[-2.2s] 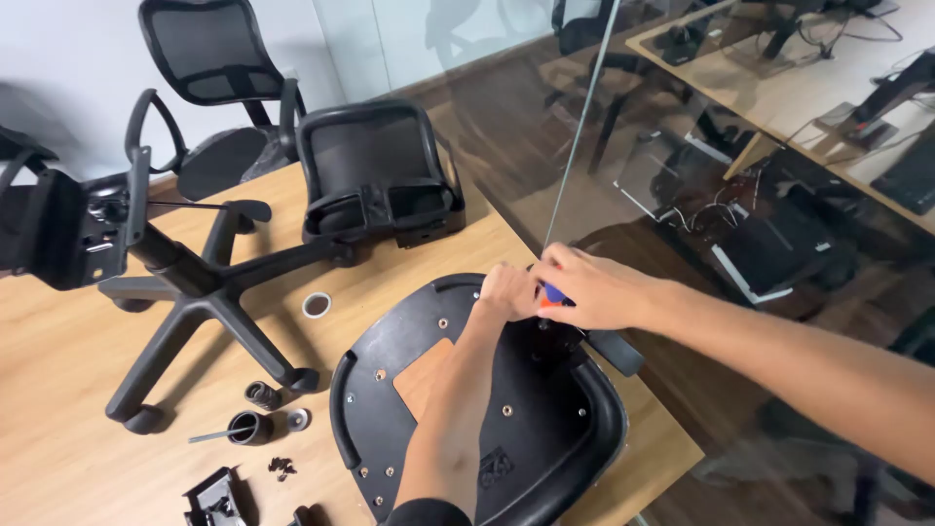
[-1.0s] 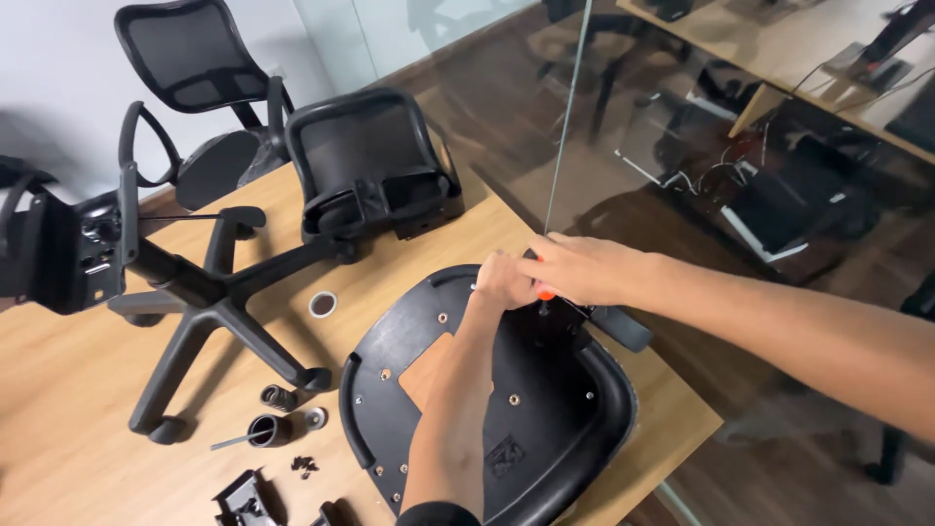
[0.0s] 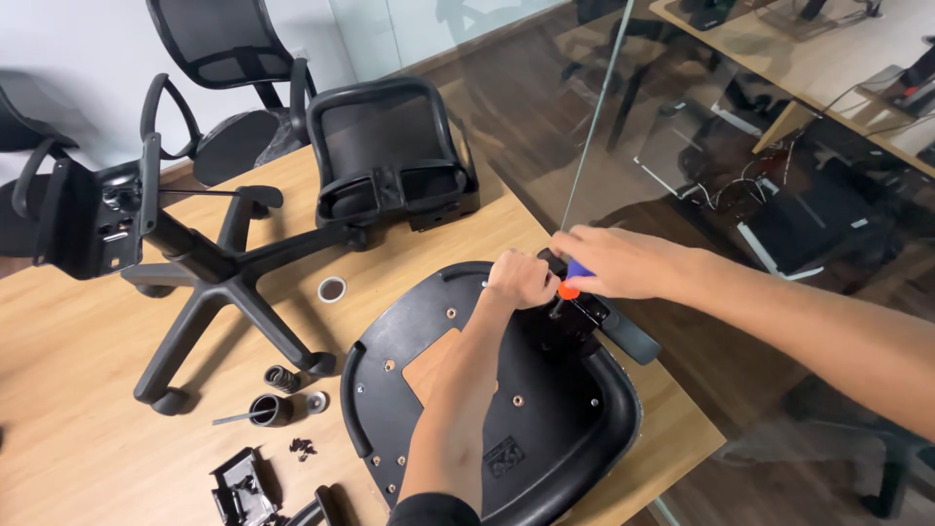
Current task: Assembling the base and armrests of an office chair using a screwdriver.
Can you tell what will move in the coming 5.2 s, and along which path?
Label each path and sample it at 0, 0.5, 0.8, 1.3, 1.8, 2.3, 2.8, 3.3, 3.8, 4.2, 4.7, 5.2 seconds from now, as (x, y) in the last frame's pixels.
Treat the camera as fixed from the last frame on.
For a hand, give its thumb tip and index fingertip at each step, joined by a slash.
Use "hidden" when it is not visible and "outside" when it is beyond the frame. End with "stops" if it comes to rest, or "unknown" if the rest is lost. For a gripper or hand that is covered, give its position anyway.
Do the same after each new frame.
orange and blue screwdriver: (571, 285) (563, 292) (562, 291) (569, 301) (550, 298) (566, 308) (558, 309) (552, 317) (575, 302) (549, 317) (552, 307) (556, 302)
black loop armrest with metal bracket: (599, 316) (599, 317) (597, 315) (600, 322) (601, 331) (599, 334) (602, 339) (600, 337) (599, 323) (611, 344) (601, 333) (598, 333)
left hand: (552, 278)/(533, 286) (552, 278)/(534, 281) (545, 280)/(532, 282) (550, 280)/(532, 284) (547, 287)/(533, 281) (551, 283)/(530, 288) (547, 280)/(529, 287) (551, 290)/(539, 284) (546, 281)/(527, 289) (538, 304)/(531, 291) (541, 287)/(531, 279) (545, 290)/(534, 288)
right hand: (570, 288)/(562, 253) (558, 288)/(560, 265) (583, 288)/(559, 282) (558, 294)/(588, 279) (565, 306)/(569, 303) (555, 291)/(593, 295) (561, 322)/(588, 309) (560, 325)/(545, 301) (575, 286)/(597, 280) (572, 317)/(544, 316) (564, 299)/(548, 282) (546, 296)/(560, 267)

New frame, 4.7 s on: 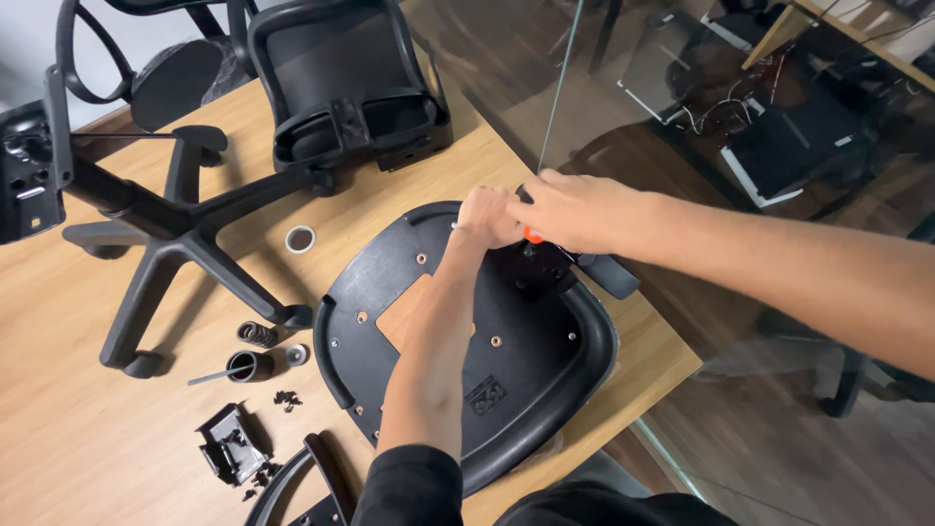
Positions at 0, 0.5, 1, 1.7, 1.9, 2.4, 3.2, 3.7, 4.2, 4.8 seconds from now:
black loop armrest with metal bracket: (584, 262) (581, 261) (587, 269) (583, 266) (588, 271) (584, 261) (590, 269) (588, 271) (589, 275) (579, 283)
left hand: (522, 219)/(512, 211) (527, 221)/(515, 220) (521, 229)/(511, 219) (518, 228)/(516, 217) (517, 231)/(514, 221) (525, 223)/(521, 214) (523, 233)/(518, 224) (522, 230)/(514, 230) (518, 232)/(503, 234) (508, 240)/(502, 242)
right hand: (545, 226)/(528, 209) (526, 225)/(541, 193) (538, 248)/(534, 242) (530, 238)/(522, 230) (545, 242)/(523, 239) (552, 217)/(525, 198) (537, 273)/(508, 233) (552, 241)/(525, 234) (540, 254)/(538, 239) (543, 251)/(528, 249)

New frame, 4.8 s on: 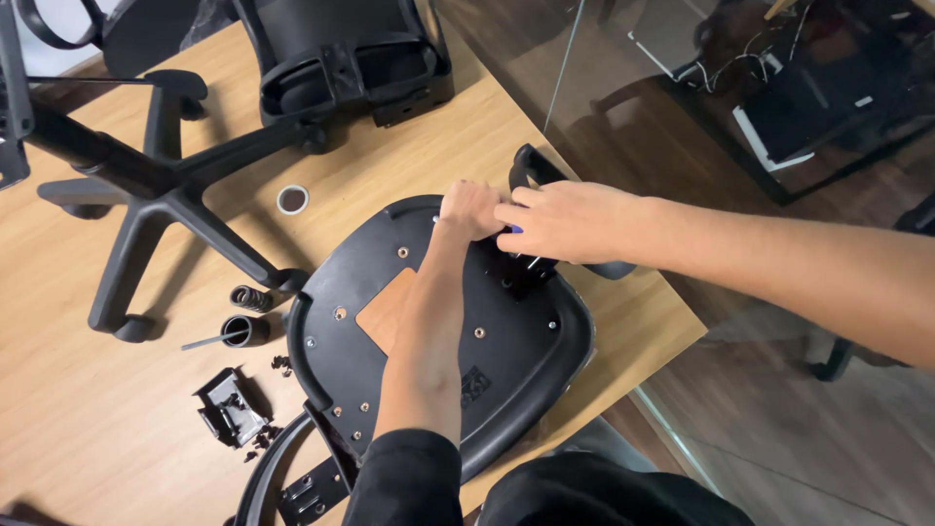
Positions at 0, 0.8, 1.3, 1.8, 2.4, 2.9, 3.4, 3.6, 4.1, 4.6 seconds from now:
orange and blue screwdriver: (516, 234) (497, 240) (487, 244) (476, 248) (389, 303) (271, 424) (232, 457) (235, 449) (253, 443) (333, 361)
black loop armrest with metal bracket: (577, 263) (550, 193) (547, 193) (531, 254) stops
small black screw: hidden hidden hidden (471, 270) (378, 331) (234, 474) (204, 491) (209, 478) hidden hidden
left hand: (504, 216)/(498, 217) (491, 230)/(479, 237) (482, 243)/(485, 227) (475, 277)/(471, 260) (388, 328)/(377, 324) (253, 461)/(237, 465) (217, 482)/(204, 486) (221, 472)/(206, 477) (219, 465)/(215, 461) (307, 379)/(313, 371)
right hand: (539, 242)/(522, 238) (516, 247)/(510, 243) (527, 251)/(502, 246) (497, 241)/(479, 230) (405, 294)/(385, 277) (300, 410)/(278, 401) (258, 450)/(244, 430) (257, 444)/(247, 425) (272, 435)/(268, 418) (362, 360)/(347, 343)

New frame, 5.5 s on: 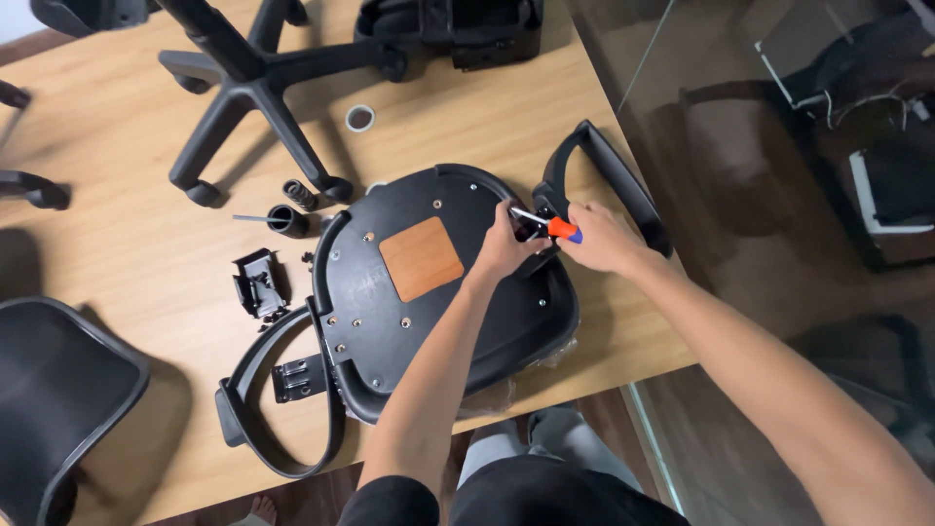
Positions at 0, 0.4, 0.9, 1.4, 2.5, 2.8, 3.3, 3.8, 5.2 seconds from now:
orange and blue screwdriver: (557, 228) (554, 228) (556, 202) (493, 207) (470, 213) (471, 208) (455, 196) (455, 190) (430, 186)
black loop armrest with metal bracket: (592, 190) (573, 192) (523, 183) (445, 186) (435, 189) (435, 182) (430, 185) (431, 180) (433, 173)
left hand: (549, 244)/(512, 203) (547, 245)/(543, 246) (553, 234)/(551, 243) (466, 218)/(474, 222) (453, 202)/(466, 205) (454, 200)/(467, 203) (454, 201)/(465, 208) (472, 200)/(471, 203) (469, 200)/(465, 202)
right hand: (562, 242)/(575, 223) (559, 240)/(568, 220) (556, 218)/(560, 199) (499, 223)/(500, 201) (478, 225)/(486, 210) (477, 217)/(486, 208) (466, 191)/(493, 216) (474, 202)/(487, 197) (452, 208)/(467, 223)

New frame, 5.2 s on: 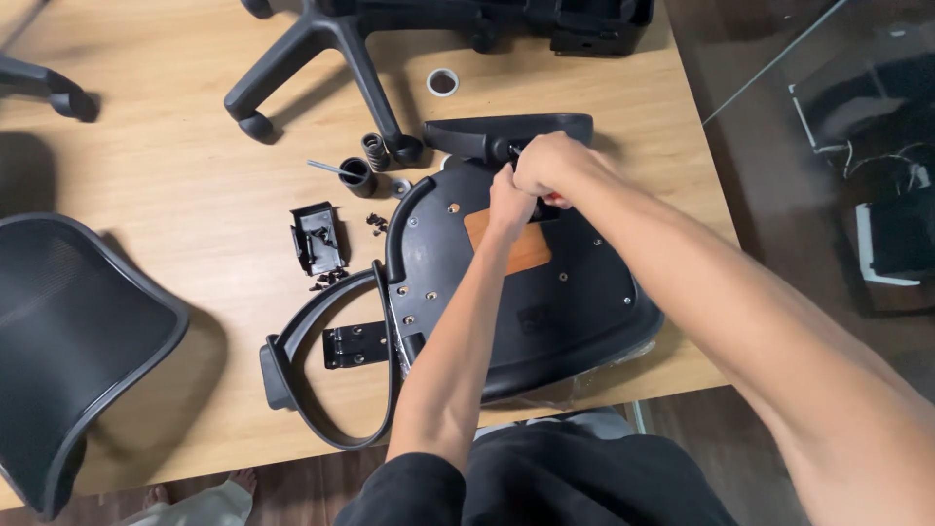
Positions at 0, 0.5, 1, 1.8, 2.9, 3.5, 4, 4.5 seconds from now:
orange and blue screwdriver: (517, 150) (519, 153) (518, 156) (531, 146) (586, 64) (583, 64) (601, 58) (589, 68)
black loop armrest with metal bracket: (504, 140) (502, 137) (502, 134) (495, 135) (523, 170) (522, 165) (542, 160) (555, 147)
left hand: (539, 175)/(532, 176) (546, 171)/(531, 178) (538, 165)/(530, 174) (529, 169)/(527, 169) (592, 146)/(576, 162) (577, 161)/(556, 178) (509, 177)/(499, 130) (530, 155)/(541, 128)
right hand: (536, 177)/(548, 195) (534, 182)/(546, 175) (545, 202)/(546, 189) (525, 148)/(535, 137) outside/(591, 18) outside/(579, 33) outside/(625, 1) outside/(587, 33)

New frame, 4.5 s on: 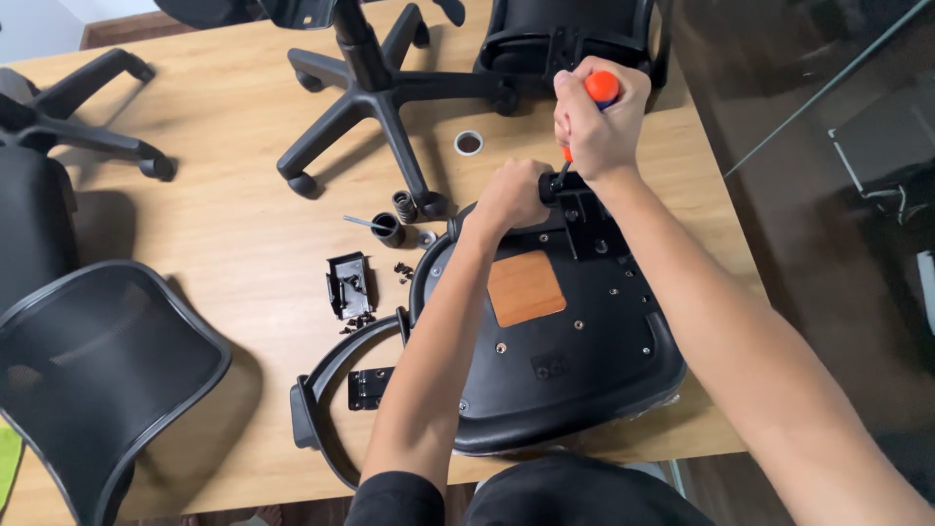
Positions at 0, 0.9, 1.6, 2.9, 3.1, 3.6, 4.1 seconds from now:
orange and blue screwdriver: (577, 137) (588, 133) (587, 134) (592, 125) (598, 125) (605, 132) (607, 133)
black loop armrest with metal bracket: (562, 200) (558, 207) (558, 208) (554, 219) (555, 216) (558, 203) (562, 200)
left hand: (539, 208)/(549, 184) (540, 205)/(544, 192) (527, 204)/(540, 194) (525, 216)/(539, 204) (524, 218)/(544, 200) (541, 215)/(538, 180) (550, 209)/(542, 188)
right hand: (562, 73)/(574, 110) (586, 80)/(604, 110) (588, 90)/(608, 112) (605, 60)/(616, 88) (616, 48)/(625, 84) (646, 26)/(643, 82) (645, 23)/(641, 77)

